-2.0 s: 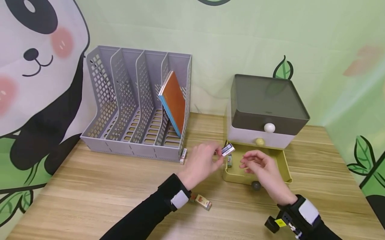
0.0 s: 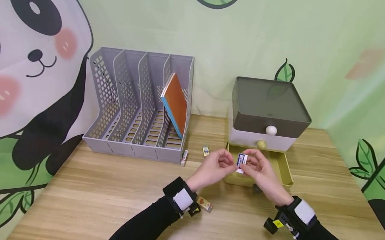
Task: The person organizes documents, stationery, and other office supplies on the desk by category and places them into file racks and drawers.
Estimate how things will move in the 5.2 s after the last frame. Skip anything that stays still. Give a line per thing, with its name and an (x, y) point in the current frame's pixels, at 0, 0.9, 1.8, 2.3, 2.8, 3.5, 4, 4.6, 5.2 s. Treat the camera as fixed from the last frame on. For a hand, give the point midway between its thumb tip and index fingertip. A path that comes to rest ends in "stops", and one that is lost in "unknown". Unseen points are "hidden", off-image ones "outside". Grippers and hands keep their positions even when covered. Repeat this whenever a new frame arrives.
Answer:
yellow and blue eraser: (206, 151) (206, 151) (206, 151) hidden hidden hidden (206, 160) (214, 162) (222, 163)
left hand: (230, 162) (227, 165) (221, 165) (202, 155) (205, 150) (202, 153) (204, 154) (212, 156) (218, 158)
right hand: (236, 156) (237, 157) (235, 155) (226, 163) (228, 164) (229, 163) (229, 163) (224, 163) (220, 163)

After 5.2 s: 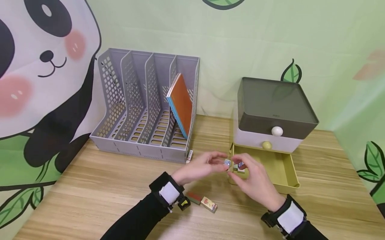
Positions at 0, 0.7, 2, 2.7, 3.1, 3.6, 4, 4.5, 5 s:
yellow and blue eraser: (227, 163) (236, 162) (248, 164) (248, 165) (248, 164) hidden hidden hidden hidden
left hand: (223, 159) (226, 156) (232, 171) (232, 171) (226, 164) (201, 163) (193, 161) stops
right hand: (224, 163) (230, 161) (242, 157) (240, 160) (240, 158) (230, 166) (228, 165) (228, 162) (229, 158)

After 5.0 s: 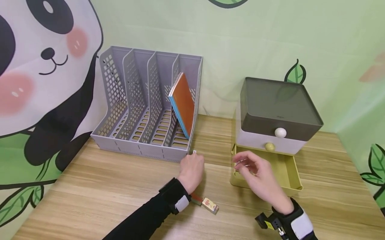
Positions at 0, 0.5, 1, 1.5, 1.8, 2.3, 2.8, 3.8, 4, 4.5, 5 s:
navy and white eraser: (194, 153) (204, 149) (215, 145) (227, 144) (236, 148) (243, 153) (251, 155) (261, 165) (261, 166) (257, 167) (256, 167)
left hand: (195, 162) (196, 160) (211, 150) (220, 146) (226, 147) (233, 153) (233, 156) (232, 166) (234, 165) (233, 165) (231, 164)
right hand: (231, 159) (238, 153) (242, 151) (242, 149) (242, 146) (240, 147) (245, 147) (253, 158) stops

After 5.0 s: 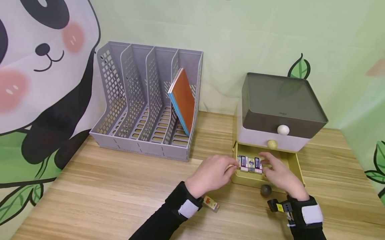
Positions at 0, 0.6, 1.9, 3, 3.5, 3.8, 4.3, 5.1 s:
orange and green eraser: (198, 198) (198, 198) (200, 198) (202, 182) (218, 163) (221, 162) (227, 163) (231, 161)
left hand: (232, 163) (222, 169) (194, 193) (196, 178) (213, 162) (216, 161) (218, 152) (222, 156)
right hand: (254, 157) (236, 157) (232, 160) (213, 172) (217, 158) (221, 157) (226, 156) (227, 155)

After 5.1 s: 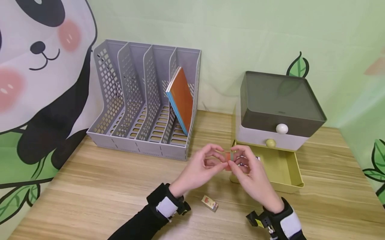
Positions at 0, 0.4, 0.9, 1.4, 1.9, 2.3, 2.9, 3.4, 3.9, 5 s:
orange and green eraser: (229, 160) (251, 156) (264, 165) (268, 166) (264, 165) stops
cream eraser with red print: (210, 203) (210, 203) (210, 203) (210, 203) (210, 203) (210, 203) (210, 203) (207, 202) (210, 200) (248, 169)
left hand: (221, 155) (233, 158) (236, 171) (235, 172) (226, 168) (206, 170) (193, 178) (191, 181) (192, 182) (219, 169)
right hand: (225, 154) (243, 149) (255, 159) (262, 156) (255, 156) (224, 168) (201, 188) (202, 197) (205, 196) (239, 165)

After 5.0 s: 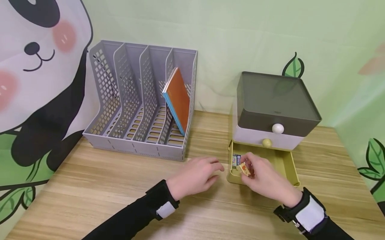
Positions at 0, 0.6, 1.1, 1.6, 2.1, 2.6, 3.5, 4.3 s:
cream eraser with red print: (244, 169) (267, 162) (268, 164) (267, 164) (267, 165) (266, 160) (266, 160) hidden
yellow-green drawer with dark knob: (262, 168) (262, 168) (262, 168) (262, 168) (262, 168) (263, 168) (263, 160) (261, 154)
left hand: (216, 169) (234, 166) (237, 166) (239, 171) (236, 173) (237, 183) (238, 175) (239, 162)
right hand: (236, 165) (256, 158) (261, 157) (259, 158) (259, 159) (248, 175) (250, 170) (257, 164)

